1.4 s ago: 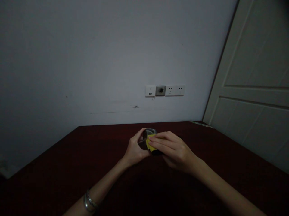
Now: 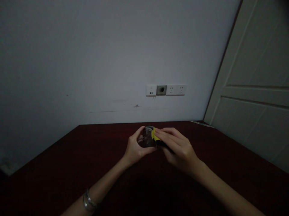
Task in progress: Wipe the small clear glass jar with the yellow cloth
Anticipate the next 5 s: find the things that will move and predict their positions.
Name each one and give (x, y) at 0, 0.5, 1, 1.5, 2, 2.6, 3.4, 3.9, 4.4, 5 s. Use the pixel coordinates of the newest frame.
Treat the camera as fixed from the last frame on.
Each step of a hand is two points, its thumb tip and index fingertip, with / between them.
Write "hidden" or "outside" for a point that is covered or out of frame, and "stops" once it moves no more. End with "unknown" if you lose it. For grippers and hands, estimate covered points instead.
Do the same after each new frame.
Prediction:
small clear glass jar: (148, 137) (149, 138) (149, 138) (150, 140) (150, 139) (151, 142) (151, 144) (151, 144) (149, 137) (147, 139)
yellow and black cloth: (157, 137) (160, 136) (161, 136) (160, 137) (157, 142) (161, 136) (161, 137) (160, 138) (154, 145) (154, 143)
left hand: (156, 148)/(145, 127) (156, 151)/(146, 128) (154, 151)/(147, 129) (155, 152)/(148, 130) (156, 153)/(149, 130) (156, 155)/(146, 131) (158, 159)/(148, 133) (157, 157)/(147, 132) (156, 150)/(147, 129) (155, 152)/(147, 129)
right hand: (164, 143)/(154, 133) (164, 139)/(155, 130) (164, 138)/(155, 129) (162, 140)/(154, 133) (162, 146)/(152, 139) (163, 138)/(155, 131) (162, 140)/(154, 133) (162, 141)/(153, 135) (160, 148)/(150, 141) (163, 147)/(150, 142)

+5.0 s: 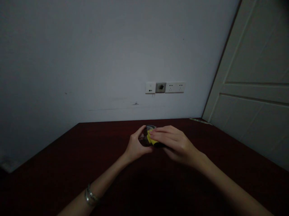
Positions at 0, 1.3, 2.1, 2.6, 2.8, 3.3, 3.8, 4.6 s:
yellow and black cloth: (154, 139) (155, 140) (158, 134) (155, 139) (157, 135) (153, 141) (154, 142) (163, 133)
left hand: (154, 148)/(147, 126) (151, 141)/(147, 126) (155, 145)/(146, 126) (154, 145)/(144, 126) (158, 149)/(148, 128) (155, 145)/(147, 127) (154, 145)/(147, 127) (155, 148)/(151, 129)
right hand: (162, 143)/(149, 138) (164, 142)/(151, 137) (168, 136)/(155, 130) (163, 140)/(150, 135) (164, 138)/(152, 131) (160, 141)/(148, 137) (160, 145)/(148, 141) (161, 136)/(156, 125)

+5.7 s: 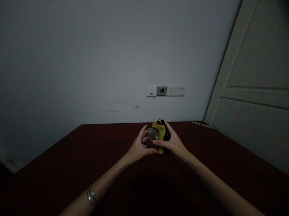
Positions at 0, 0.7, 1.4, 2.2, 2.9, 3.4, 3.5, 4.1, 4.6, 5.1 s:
small clear glass jar: (153, 137) (151, 142) (150, 144) (152, 148) (150, 146) (149, 146) (149, 147) (149, 148) (151, 149) (154, 150)
yellow and black cloth: (162, 133) (160, 137) (158, 139) (159, 144) (160, 141) (159, 147) (160, 145) (160, 146) (162, 140) (163, 135)
left hand: (158, 153)/(147, 125) (157, 153)/(149, 133) (157, 156)/(149, 134) (160, 160)/(151, 137) (158, 157)/(149, 135) (159, 155)/(151, 136) (159, 158)/(152, 136) (160, 159)/(153, 136) (161, 163)/(152, 136) (162, 168)/(153, 136)
right hand: (154, 141)/(160, 119) (155, 137)/(153, 126) (163, 145)/(153, 132) (159, 152)/(151, 138) (159, 148)/(151, 135) (160, 154)/(151, 138) (160, 151)/(152, 138) (162, 152)/(152, 139) (160, 145)/(152, 136) (159, 137)/(154, 132)

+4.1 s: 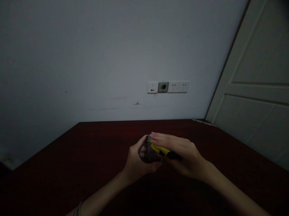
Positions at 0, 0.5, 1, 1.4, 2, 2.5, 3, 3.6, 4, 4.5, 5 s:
small clear glass jar: (149, 151) (152, 152) (155, 153) (150, 152) (149, 153) (152, 153) (156, 155) (155, 151) (148, 145) (154, 151) (155, 152)
yellow and black cloth: (163, 151) (165, 143) (167, 136) (163, 152) (161, 158) (164, 148) (165, 134) (170, 139) (163, 152) (165, 142) (167, 139)
left hand: (162, 164)/(154, 137) (164, 169)/(153, 137) (165, 175)/(155, 137) (163, 169)/(155, 138) (163, 169)/(154, 138) (165, 170)/(155, 136) (167, 180)/(156, 135) (165, 172)/(155, 137) (159, 155)/(151, 134) (164, 169)/(155, 137) (165, 174)/(153, 137)
right hand: (165, 157)/(153, 142) (163, 148)/(153, 138) (162, 139)/(155, 132) (164, 156)/(152, 144) (166, 163)/(149, 151) (163, 152)/(152, 142) (159, 136)/(154, 133) (162, 135)/(156, 132) (162, 157)/(152, 145) (161, 144)/(152, 137) (160, 138)/(154, 132)

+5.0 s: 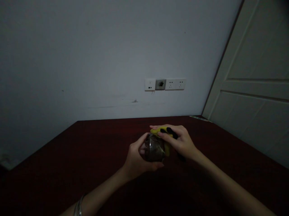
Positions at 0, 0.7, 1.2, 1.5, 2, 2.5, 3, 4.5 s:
small clear glass jar: (154, 148) (151, 143) (153, 142) (149, 140) (151, 142) (147, 140) (145, 141) (154, 150)
yellow and black cloth: (165, 134) (163, 134) (167, 140) (165, 147) (163, 136) (160, 137) (156, 147) (166, 136)
left hand: (163, 167)/(151, 133) (158, 156)/(152, 134) (162, 155)/(154, 133) (159, 154)/(151, 131) (158, 155)/(150, 133) (154, 147)/(150, 135) (155, 151)/(149, 133) (163, 170)/(152, 134)
right hand: (158, 134)/(152, 129) (159, 134)/(153, 128) (164, 144)/(156, 134) (164, 151)/(154, 141) (159, 135)/(153, 129) (158, 137)/(152, 129) (161, 149)/(147, 143) (161, 140)/(155, 133)

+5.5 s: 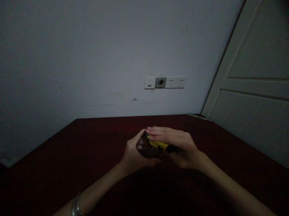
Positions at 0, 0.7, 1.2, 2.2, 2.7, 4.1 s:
small clear glass jar: (149, 146) (150, 143) (148, 137) (151, 136) (150, 136) (149, 142)
yellow and black cloth: (161, 146) (162, 132) (160, 133) (160, 135) (158, 136) (152, 139)
left hand: (160, 161)/(150, 130) (159, 160)/(150, 131) (155, 143)/(151, 132) (155, 155)/(141, 122) (156, 149)/(143, 126) (156, 152)/(148, 128)
right hand: (163, 149)/(149, 141) (157, 132)/(151, 126) (152, 161)/(151, 119) (149, 139)/(152, 127) (148, 141)/(151, 130) (153, 147)/(143, 133)

